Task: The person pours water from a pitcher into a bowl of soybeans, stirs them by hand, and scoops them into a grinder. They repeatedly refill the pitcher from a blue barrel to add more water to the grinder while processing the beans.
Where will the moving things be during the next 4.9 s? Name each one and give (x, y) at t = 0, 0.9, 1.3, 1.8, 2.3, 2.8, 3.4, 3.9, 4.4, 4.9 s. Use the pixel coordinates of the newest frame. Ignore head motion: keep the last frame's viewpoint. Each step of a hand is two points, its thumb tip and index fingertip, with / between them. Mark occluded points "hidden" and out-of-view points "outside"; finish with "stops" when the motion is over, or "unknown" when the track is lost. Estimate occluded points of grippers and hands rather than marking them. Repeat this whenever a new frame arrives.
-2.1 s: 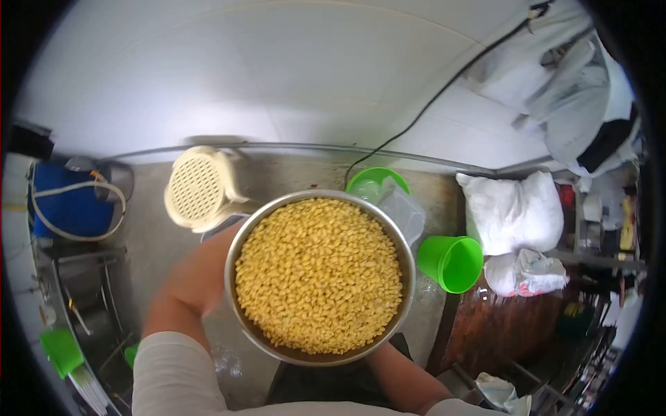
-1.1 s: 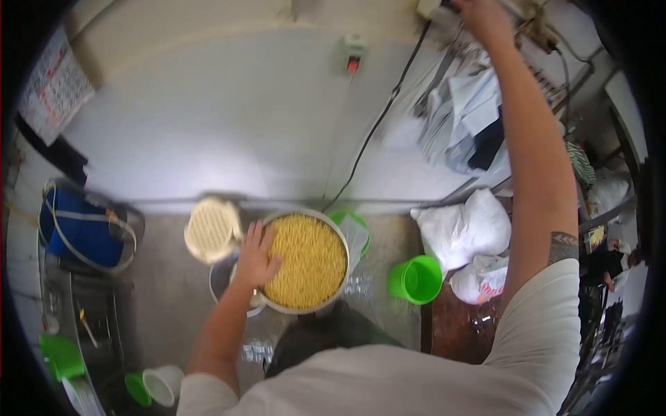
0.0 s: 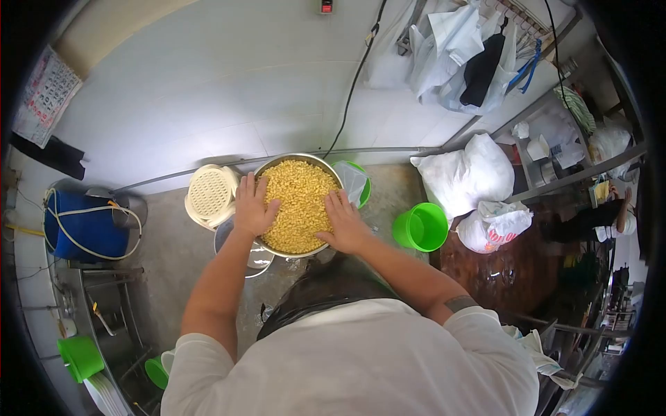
left hand: (278, 198)/(262, 174) (272, 215)/(259, 196) (275, 218)/(261, 195) (284, 217)/(274, 200) (428, 343)/(427, 333) (462, 395)/(459, 390) outside/(490, 415) (481, 410)/(477, 407) (377, 410)/(365, 415) (336, 403)/(328, 401)
right hand: (318, 231)/(328, 193) (378, 250)/(380, 252) (416, 318)/(415, 319) (423, 358)/(420, 357) outside outside outside outside outside outside

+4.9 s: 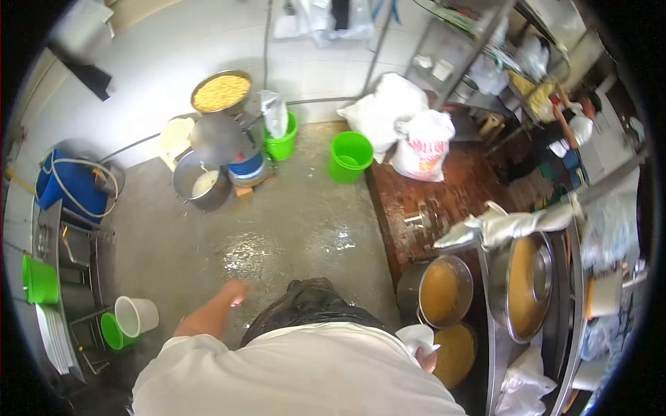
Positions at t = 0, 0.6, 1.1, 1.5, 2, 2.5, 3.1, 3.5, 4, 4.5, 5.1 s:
white translucent plastic pitcher: (415, 341) (343, 177) (268, 70) (245, 48) (231, 52) (226, 57) stops
left hand: (251, 288)/(245, 291) (222, 228)/(220, 236) (200, 177)/(197, 189) (196, 153)/(194, 162) (201, 98)/(189, 91) stops
right hand: (417, 347)/(426, 347) (351, 162)/(356, 156) (259, 42)/(264, 32) (224, 23)/(230, 15) (211, 26)/(221, 19) (208, 32)/(216, 25) (207, 34)/(214, 27) (205, 34)/(214, 28) (206, 36)/(213, 31) stops

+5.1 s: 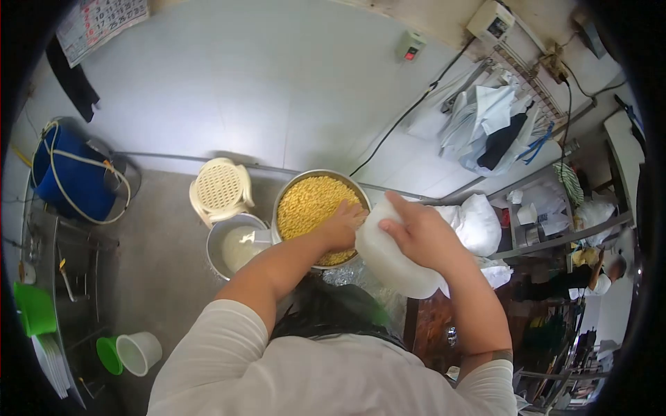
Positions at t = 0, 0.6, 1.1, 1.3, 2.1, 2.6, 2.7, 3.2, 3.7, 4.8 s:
white translucent plastic pitcher: (393, 256) (390, 259) (370, 261) (362, 258) (367, 259) (329, 273) (331, 273) (342, 258) (339, 235) (313, 269)
left hand: (365, 236)/(372, 220) (336, 247)/(333, 222) (323, 253)/(317, 231) (324, 255)/(320, 232) (357, 253)/(362, 220) (343, 237)/(336, 209) (345, 236)/(338, 209) (369, 220)/(364, 194) (373, 191)/(366, 167) (339, 228)/(332, 202)
right hand: (385, 221)/(393, 191) (377, 226)/(383, 205) (395, 236)/(410, 213) (396, 241)/(419, 217) (418, 293)/(422, 279) (392, 364)/(392, 365) (397, 358)/(397, 359) (404, 335)/(403, 337) (401, 350)/(401, 353) (400, 340)/(400, 342)

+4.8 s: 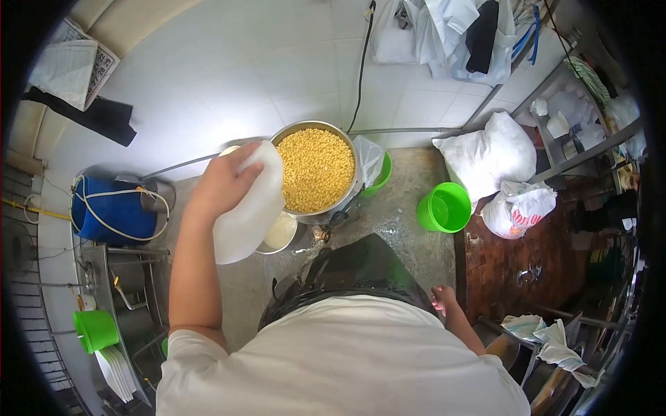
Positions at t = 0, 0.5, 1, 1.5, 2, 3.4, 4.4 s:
white translucent plastic pitcher: (250, 206) (248, 166) (246, 166) (253, 166) (274, 173) (434, 181) (459, 188)
left hand: (258, 162)/(256, 142) (226, 145)/(222, 149) (222, 157)/(219, 155) (226, 155)/(221, 153) (257, 139)/(243, 131) (439, 205)/(426, 171) (349, 213)/(343, 181)
right hand: (431, 287)/(433, 289) (431, 290)/(432, 294) (430, 288)/(431, 291) (430, 286)/(431, 291) (427, 295)/(426, 299) (422, 221)/(446, 187) (431, 165)/(433, 161)

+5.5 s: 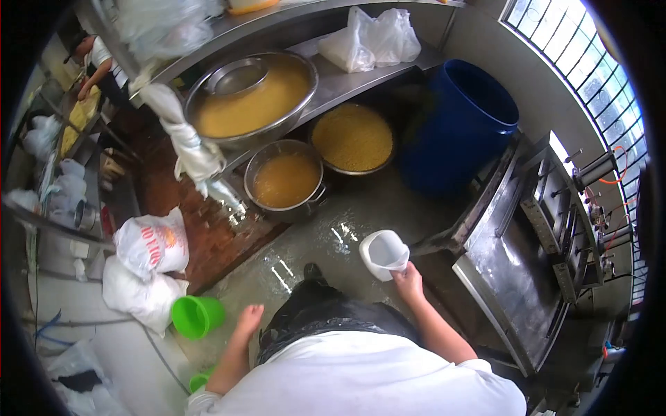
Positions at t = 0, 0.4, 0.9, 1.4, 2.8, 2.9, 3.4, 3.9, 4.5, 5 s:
white translucent plastic pitcher: (383, 255) (396, 201) (493, 78) (468, 136) (423, 79) (390, 105) (224, 288) (161, 388) (166, 398) (162, 400)
left hand: (262, 305)/(260, 308) (283, 242)/(278, 248) (292, 189)/(292, 198) (348, 183)/(338, 190) (324, 231)/(315, 234) (314, 251)/(302, 254) (241, 387)/(235, 391) outside outside outside
right hand: (393, 269)/(398, 260) (409, 208)/(414, 207) (499, 91)/(504, 92) (456, 135)/(456, 136) (437, 73)/(436, 69) (405, 87)/(403, 86) (217, 278)/(215, 275) (149, 390)/(139, 385) (162, 410)/(157, 402) (163, 411)/(163, 407)

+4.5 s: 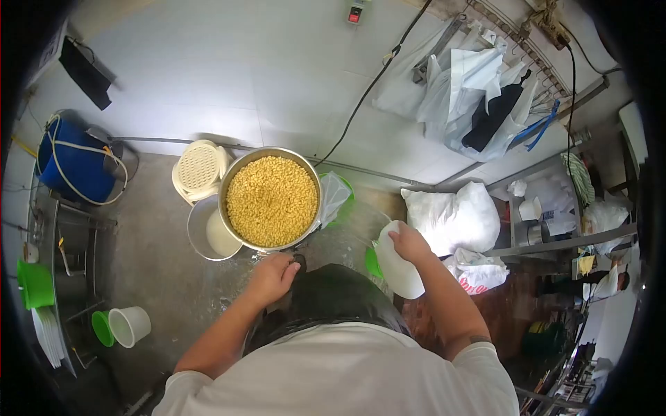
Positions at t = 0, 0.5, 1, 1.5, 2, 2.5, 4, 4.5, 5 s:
white translucent plastic pitcher: (399, 263) (399, 242) (406, 309) outside outside hidden outside outside outside
left hand: (297, 265)/(291, 257) (314, 249)/(311, 220) (342, 295)/(346, 276) outside outside outside outside outside outside
right hand: (392, 231)/(400, 223) (385, 213)/(387, 214) (407, 319)/(421, 310) outside outside unknown

